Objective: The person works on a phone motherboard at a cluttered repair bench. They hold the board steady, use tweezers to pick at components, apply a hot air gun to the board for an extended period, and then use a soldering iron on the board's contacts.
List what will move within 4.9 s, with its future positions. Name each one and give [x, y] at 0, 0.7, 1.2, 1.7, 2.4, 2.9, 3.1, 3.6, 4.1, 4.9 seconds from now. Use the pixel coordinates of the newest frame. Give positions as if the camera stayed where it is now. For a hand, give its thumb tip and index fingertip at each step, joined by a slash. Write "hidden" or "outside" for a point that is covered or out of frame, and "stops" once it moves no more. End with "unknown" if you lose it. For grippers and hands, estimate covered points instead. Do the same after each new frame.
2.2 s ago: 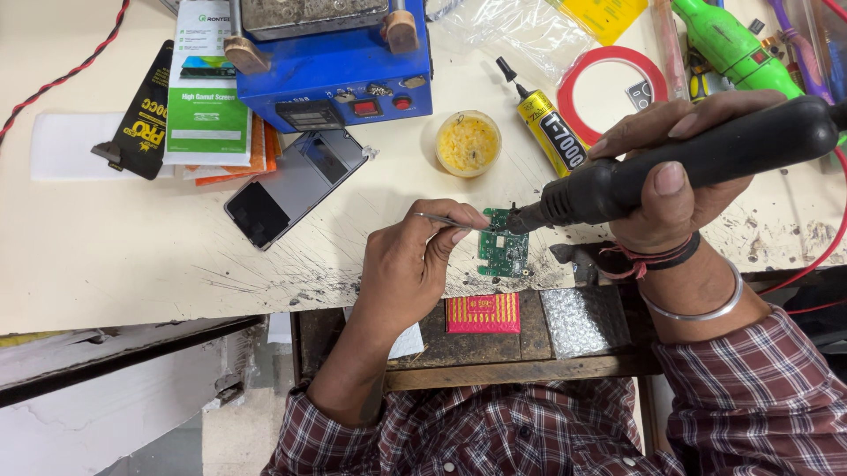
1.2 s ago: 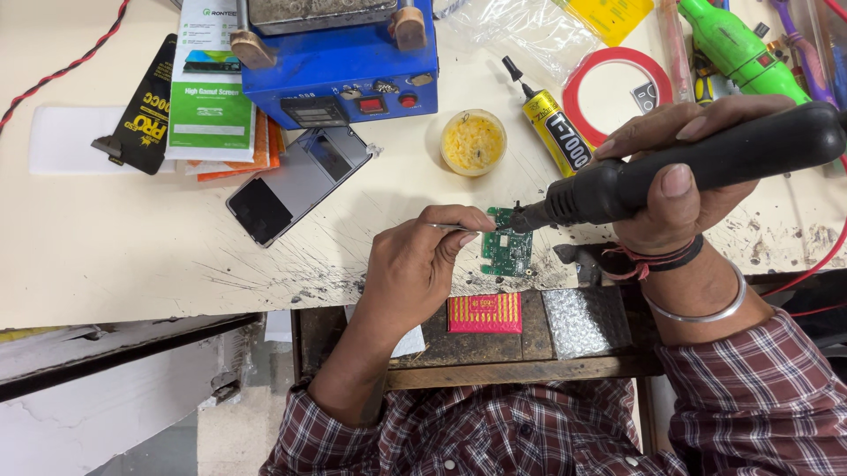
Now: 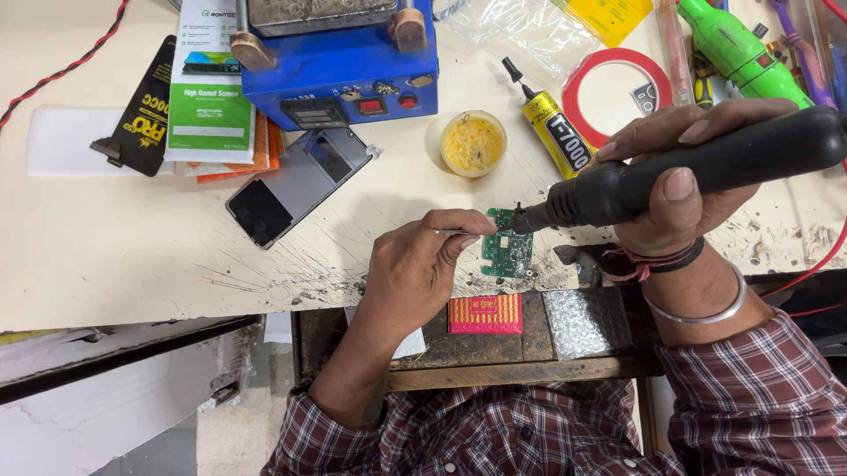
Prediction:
black hot air gun: [683, 171] [751, 197] outside outside outside outside outside outside outside outside
metal tweezers: [468, 233] [455, 229] [414, 222] stops
left hand: [476, 232]/[476, 220] [461, 231]/[465, 221] [432, 224]/[426, 215] stops
right hand: [675, 175]/[704, 128] [826, 195]/[828, 151] outside outside outside outside outside outside outside outside

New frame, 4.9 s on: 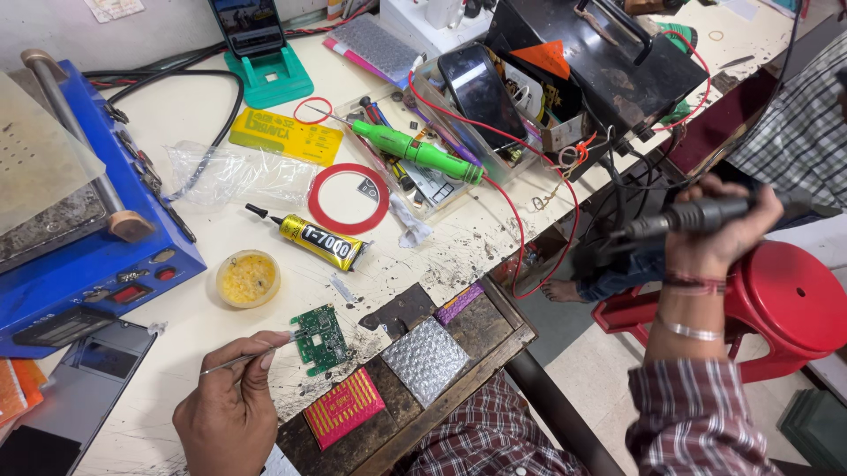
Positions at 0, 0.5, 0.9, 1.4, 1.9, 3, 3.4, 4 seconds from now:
black hot air gun: [696, 216] [472, 327] [443, 347] [528, 245] [413, 203] [388, 216] stops
metal tweezers: [247, 356] [249, 353] [269, 349] [298, 329] [300, 333] [293, 342] stops
left hand: [268, 349]/[255, 346] [268, 347]/[256, 345] [285, 342]/[281, 337] [305, 330]/[299, 322] [307, 332]/[302, 321] [303, 338]/[293, 329] stops
right hand: [774, 186]/[731, 189] [532, 312]/[492, 299] [487, 338]/[456, 321] [561, 232]/[525, 236] [424, 169]/[419, 163] [394, 193]/[385, 178] [392, 195]/[383, 180] [398, 187]/[390, 178]

